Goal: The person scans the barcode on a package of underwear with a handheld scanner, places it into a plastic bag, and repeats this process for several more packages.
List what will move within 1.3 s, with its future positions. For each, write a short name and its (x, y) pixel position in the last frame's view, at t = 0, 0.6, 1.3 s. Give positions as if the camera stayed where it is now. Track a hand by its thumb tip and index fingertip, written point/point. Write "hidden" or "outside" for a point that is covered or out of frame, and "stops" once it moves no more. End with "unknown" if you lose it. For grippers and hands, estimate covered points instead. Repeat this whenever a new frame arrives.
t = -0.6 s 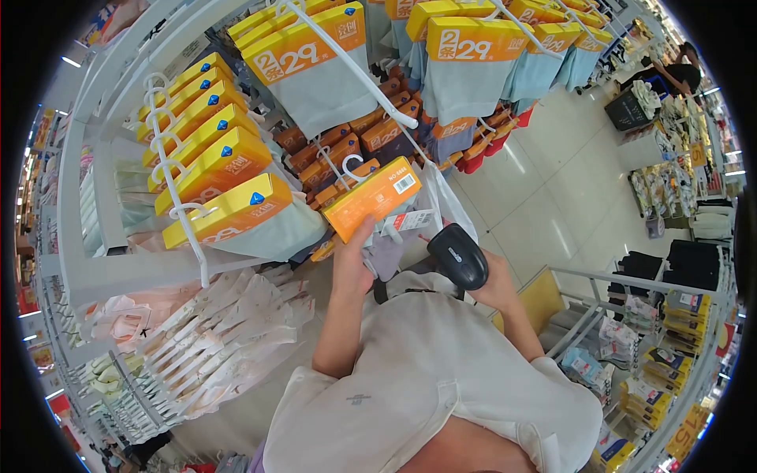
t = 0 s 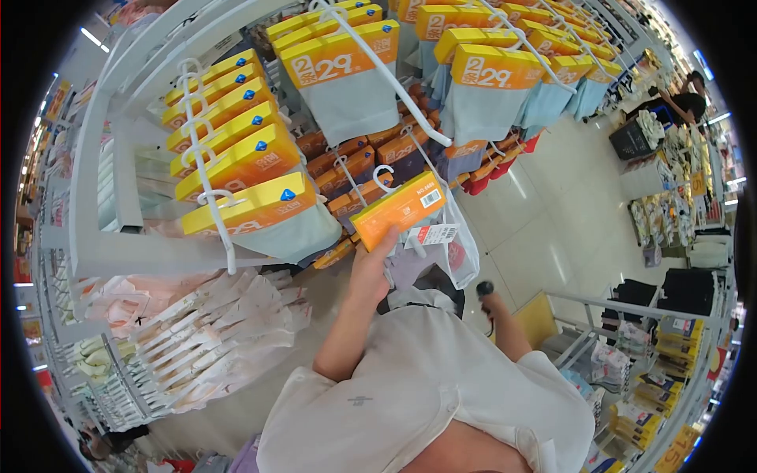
yellow-orange pack of grey underwear: (402, 220) (403, 218) (426, 189)
left hand: (390, 229)/(391, 215) (399, 233)/(396, 215) (430, 240)/(376, 189)
right hand: (478, 298)/(482, 301) (501, 261)/(512, 256) (445, 196)/(457, 169)

